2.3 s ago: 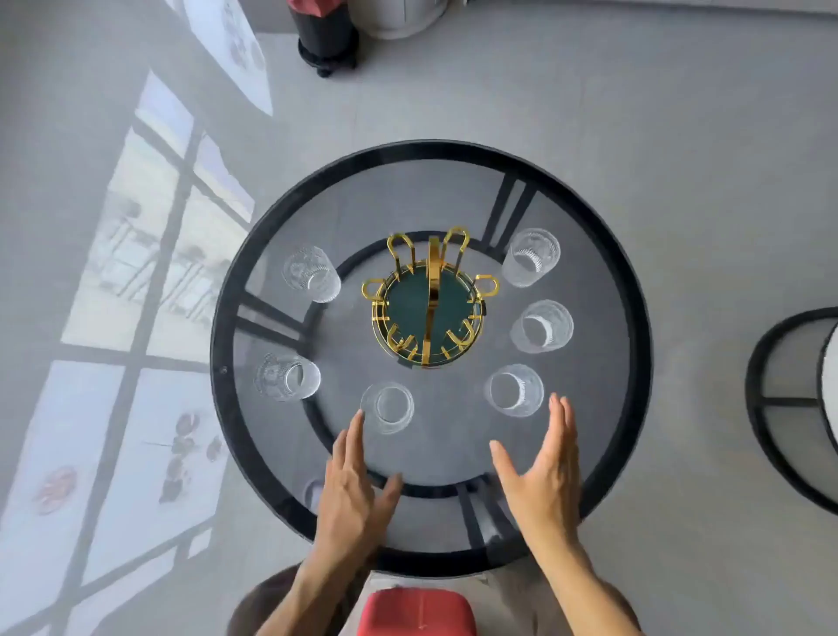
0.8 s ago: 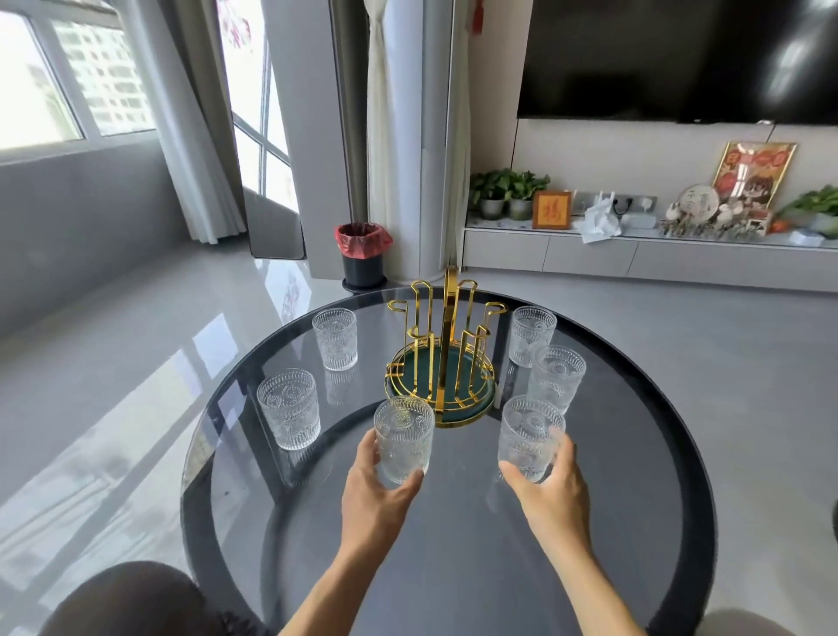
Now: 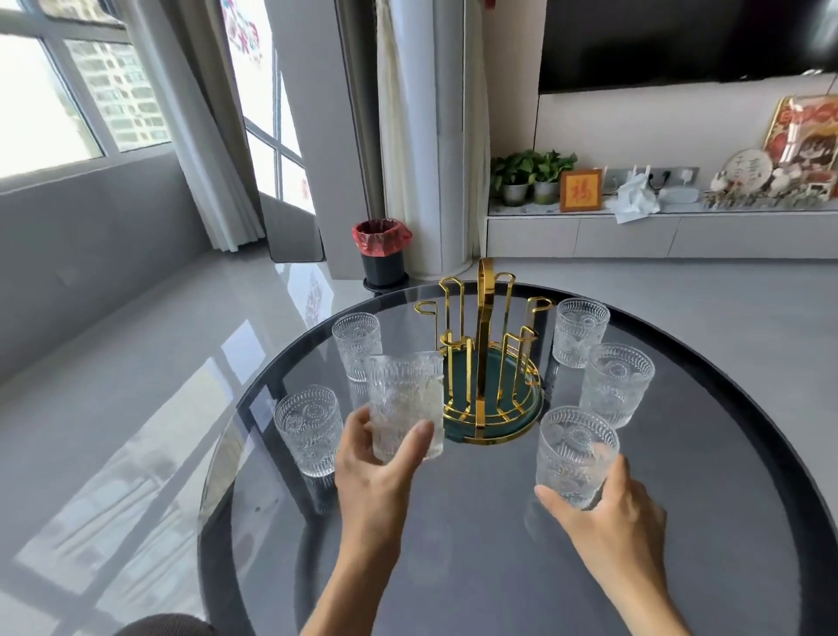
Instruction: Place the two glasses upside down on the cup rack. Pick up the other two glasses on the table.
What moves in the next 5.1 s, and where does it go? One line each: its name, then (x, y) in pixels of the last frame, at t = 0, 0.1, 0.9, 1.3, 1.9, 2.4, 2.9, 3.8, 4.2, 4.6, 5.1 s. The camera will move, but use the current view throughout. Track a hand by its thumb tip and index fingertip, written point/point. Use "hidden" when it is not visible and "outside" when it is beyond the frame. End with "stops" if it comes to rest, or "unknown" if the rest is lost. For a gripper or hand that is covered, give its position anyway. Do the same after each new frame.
clear ribbed drinking glass: (406, 404) (399, 357) (456, 338) (457, 372) stops
clear ribbed drinking glass: (575, 455) (574, 455) (572, 458) (571, 459) (640, 353) (563, 327) (520, 375) stops
clear ribbed drinking glass: (310, 430) (310, 430) (310, 430) (310, 430) (310, 430) (310, 430) (310, 430) (311, 426) (334, 378) (375, 316) (401, 300)
clear ribbed drinking glass: (615, 384) (615, 384) (615, 384) (615, 384) (615, 384) (615, 384) (615, 384) (615, 384) (615, 384) (616, 381) (599, 392)
left hand: (430, 422)/(394, 395) (415, 380)/(380, 353) (490, 319)/(446, 285) (488, 353)/(452, 320) (487, 361)/(454, 323) (486, 364)/(457, 325) (488, 365)/(457, 325) (357, 425)/(298, 414) (382, 382)/(335, 366) (409, 331)/(354, 290) (426, 291)/(384, 272)
right hand: (539, 491)/(594, 463) (537, 490)/(594, 463) (536, 498)/(590, 471) (536, 503)/(588, 465) (616, 376)/(638, 344) (539, 306)/(589, 275) (496, 359)/(526, 333) (508, 441)/(554, 384) (585, 399)/(672, 379) (583, 390)/(634, 381) (571, 403)/(617, 395)

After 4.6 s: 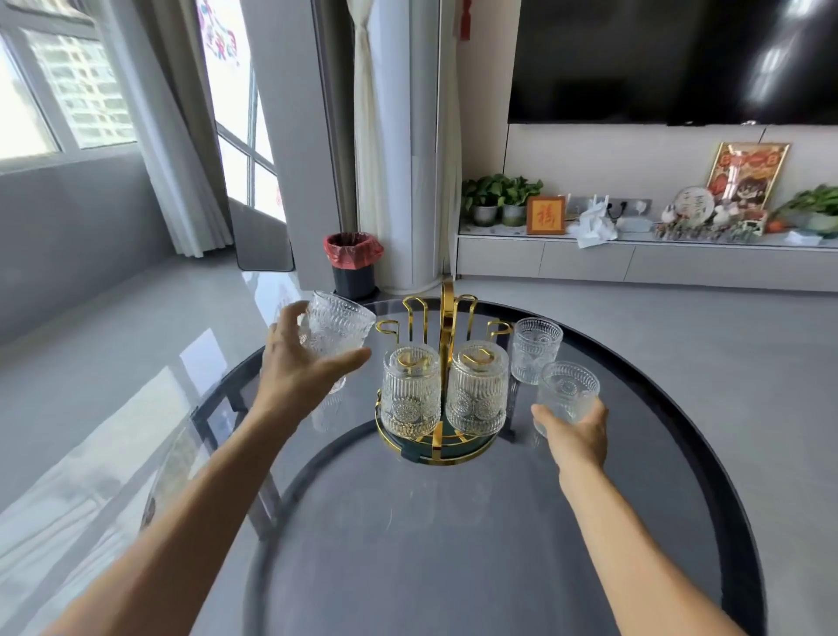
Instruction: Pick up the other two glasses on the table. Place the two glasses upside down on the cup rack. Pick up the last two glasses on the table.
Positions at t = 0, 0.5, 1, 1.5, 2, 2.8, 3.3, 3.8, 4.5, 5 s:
clear ribbed drinking glass: (335, 329) (364, 315) (400, 315) (395, 339) (380, 349) (386, 346) stops
clear ribbed drinking glass: (566, 397) (555, 405) (571, 339) (563, 317) (506, 306) (497, 346) stops
clear ribbed drinking glass: (327, 376) (327, 376) (327, 376) (327, 376) (327, 376) (327, 376) (327, 376) (355, 319) (387, 254) (422, 255)
clear ribbed drinking glass: (534, 349) (534, 349) (534, 349) (534, 349) (534, 349) (534, 349) (534, 349) (524, 321) (546, 304) (563, 267)
left hand: (368, 346)/(316, 303) (385, 307)/(345, 287) (424, 322)/(382, 282) (415, 340)/(404, 305) (410, 329)/(412, 311) (375, 302)/(377, 288) (341, 361)/(289, 324) (357, 335)/(319, 319) (373, 311)/(353, 257) (404, 302)/(394, 246)
right hand: (535, 406)/(582, 398) (523, 417)/(565, 411) (535, 352)/(572, 335) (543, 311)/(599, 303) (483, 302)/(519, 267) (504, 307)/(506, 301) (530, 336)/(541, 323) (521, 355)/(561, 334) (534, 331)/(572, 318) (533, 301)/(568, 279)

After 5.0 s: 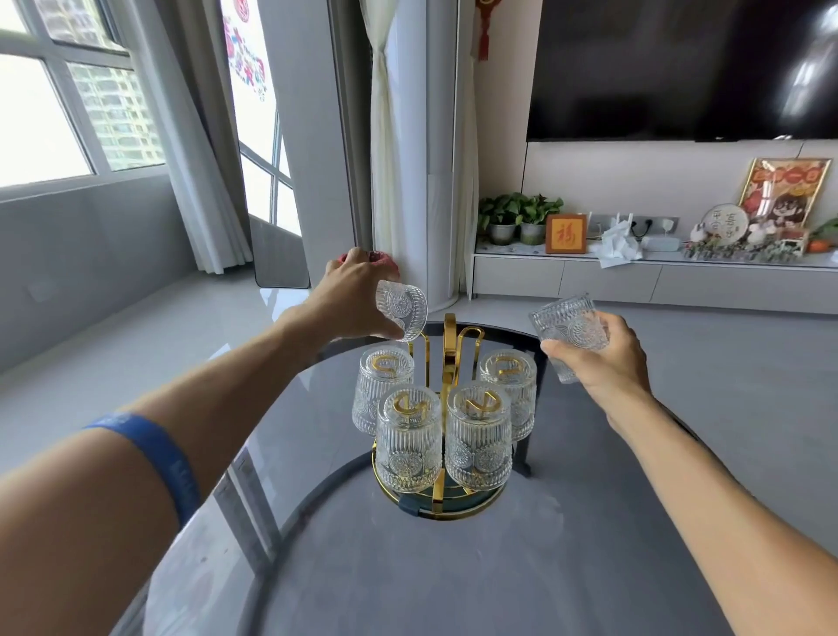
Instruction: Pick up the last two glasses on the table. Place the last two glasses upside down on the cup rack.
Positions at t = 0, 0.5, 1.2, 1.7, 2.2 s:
clear ribbed drinking glass: (397, 309) (413, 329) (409, 352) stops
clear ribbed drinking glass: (571, 334) (554, 315) (511, 317) (465, 311) (450, 332)
left hand: (403, 336)/(395, 275) (430, 334)/(408, 293) (424, 356)/(425, 327) (423, 356)/(404, 322) (416, 347)/(408, 321)
right hand: (546, 338)/(586, 313) (528, 318)/(583, 303) (504, 316)/(555, 303) (473, 312)/(517, 271) (453, 347)/(464, 317)

